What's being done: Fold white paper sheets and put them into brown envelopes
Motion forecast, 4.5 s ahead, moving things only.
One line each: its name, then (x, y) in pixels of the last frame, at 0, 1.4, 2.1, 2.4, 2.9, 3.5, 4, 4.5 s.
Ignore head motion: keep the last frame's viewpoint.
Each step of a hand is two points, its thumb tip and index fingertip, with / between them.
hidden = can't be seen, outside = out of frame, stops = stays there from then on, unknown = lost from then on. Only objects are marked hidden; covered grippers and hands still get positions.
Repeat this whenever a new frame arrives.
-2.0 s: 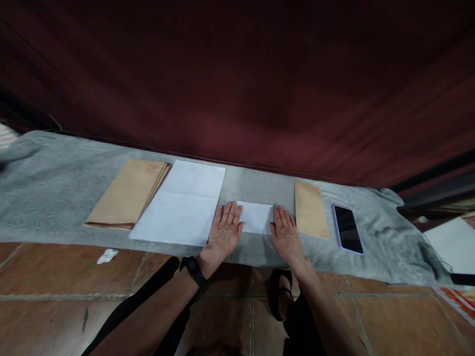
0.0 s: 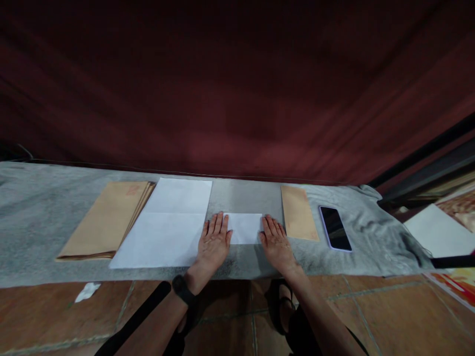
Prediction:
folded white paper sheet: (243, 228) (251, 222) (251, 223) (245, 227) stops
left hand: (229, 232)/(228, 217) (238, 231)/(243, 220) (236, 230)/(227, 208) unknown
right hand: (262, 234)/(263, 219) (248, 240)/(247, 223) (266, 225)/(264, 224) (264, 228)/(264, 228) (266, 234)/(264, 230) (269, 234)/(269, 227) (244, 245)/(246, 225) (249, 247)/(255, 226)

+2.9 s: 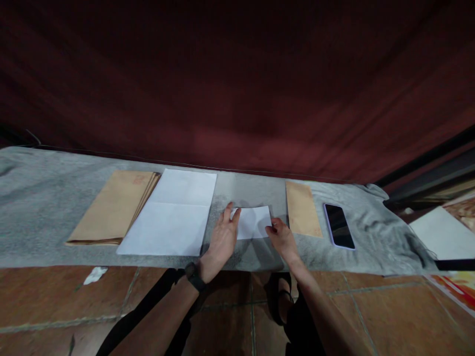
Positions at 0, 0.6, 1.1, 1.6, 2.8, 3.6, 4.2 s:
left hand: (230, 225)/(239, 210) (263, 254)/(260, 228) (250, 246)/(255, 225) (245, 243)/(241, 222) (246, 229)/(242, 211) (242, 235)/(241, 216) (247, 250)/(240, 226)
right hand: (269, 228)/(267, 224) (272, 228)/(272, 222) (247, 238)/(249, 218) (252, 241)/(259, 220) (252, 229)/(258, 212) (254, 237)/(259, 218) (256, 249)/(263, 226)

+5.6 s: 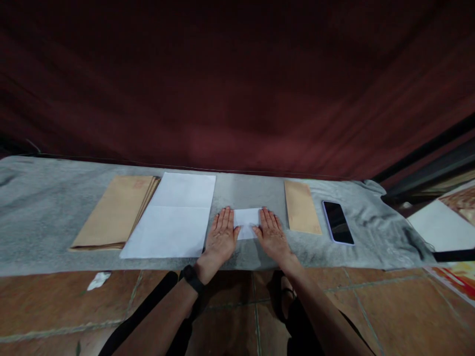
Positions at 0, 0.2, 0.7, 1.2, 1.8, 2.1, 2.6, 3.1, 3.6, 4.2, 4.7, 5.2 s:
brown envelope: (116, 210) (116, 210) (116, 210) (116, 210) (116, 210) (117, 207) (116, 209) (35, 210) (193, 199) (224, 208) (227, 221) (225, 234)
left hand: (237, 227)/(232, 212) (235, 228)/(231, 212) (249, 243)/(250, 224) (243, 249)/(240, 228) (129, 209)/(88, 204) (119, 225)/(84, 217) (113, 226)/(95, 225) (35, 223)/(3, 241) (203, 215)/(196, 215) (230, 227)/(224, 225) (248, 260)/(248, 245) (231, 249)/(240, 217)
right hand: (254, 229)/(261, 212) (258, 229)/(264, 212) (255, 232)/(258, 214) (254, 235)/(255, 218) (256, 234)/(259, 217) (257, 234)/(259, 218) (256, 234)/(258, 218) (256, 233)/(258, 217) (251, 231)/(250, 216) (250, 223)/(246, 221) (257, 225)/(253, 224) (254, 232)/(251, 229)

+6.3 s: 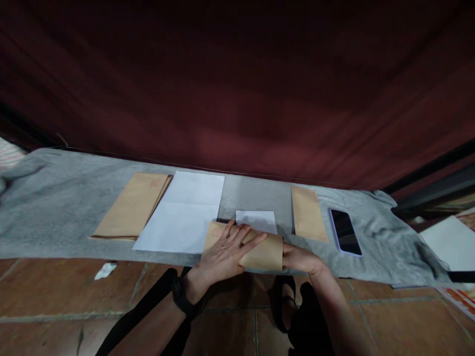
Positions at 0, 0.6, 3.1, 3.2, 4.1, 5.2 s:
folded white paper sheet: (256, 222) (256, 222) (256, 222) (256, 222) (259, 226) (266, 220)
brown envelope: (244, 247) (243, 248) (242, 247) (234, 239) (215, 230) (212, 225)
left hand: (244, 262)/(265, 236) (246, 262)/(264, 234) (242, 260)/(263, 234) (238, 254)/(255, 226) (220, 244)/(228, 210) (219, 239)/(224, 205)
right hand: (268, 265)/(261, 261) (271, 258)/(261, 253) (263, 245)/(259, 242) (267, 241)/(260, 237) (269, 229)/(272, 229) (285, 220)/(281, 221)

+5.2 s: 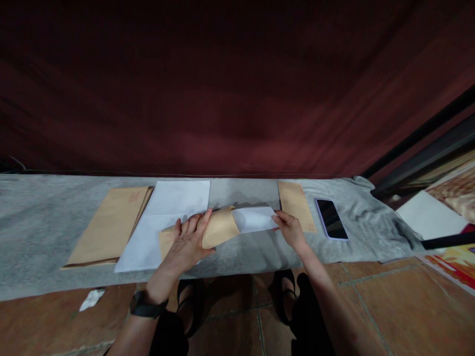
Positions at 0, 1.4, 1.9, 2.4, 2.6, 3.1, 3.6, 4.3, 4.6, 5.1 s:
brown envelope: (200, 233) (220, 231) (221, 229) (246, 203) (244, 205) (241, 210) (242, 213) (242, 214) stops
left hand: (210, 246)/(210, 210) (229, 245)/(234, 215) (227, 242)/(235, 215) (238, 225)/(230, 219) (249, 231)/(244, 231) (243, 236)/(237, 233) (235, 242)/(232, 236) (246, 253)/(253, 240) (261, 268)/(260, 244) (262, 276)/(261, 246)
right hand: (272, 217)/(269, 219) (254, 229)/(252, 226) (254, 227)/(251, 224) (257, 225)/(257, 221) (254, 228)/(255, 222) (255, 231)/(256, 229) (258, 232)/(255, 229) (258, 235)/(258, 225) (253, 232)/(249, 222) (238, 222)/(232, 210)

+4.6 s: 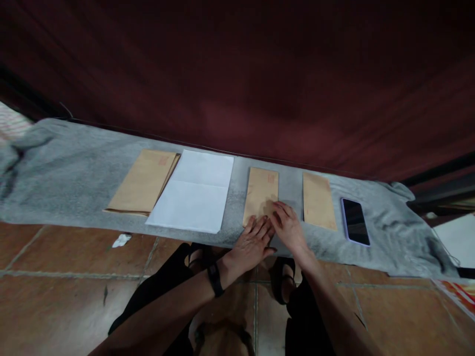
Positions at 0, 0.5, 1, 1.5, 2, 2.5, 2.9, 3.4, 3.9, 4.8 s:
left hand: (274, 251)/(276, 229) (273, 258)/(276, 230) (271, 256)/(277, 230) (267, 256)/(273, 234) (268, 260)/(275, 235) (262, 248)/(278, 232) (268, 243)/(274, 230) (259, 233)/(265, 234) (268, 222)/(270, 208) (276, 190)/(279, 181)
right hand: (272, 216)/(268, 206) (257, 203)/(252, 191) (253, 186)/(251, 174) (250, 216)/(242, 202) (253, 219)/(243, 209) (257, 187)/(254, 177) (256, 194)/(253, 182) (257, 222)/(250, 207) (255, 246)/(252, 227) (257, 253)/(252, 226)

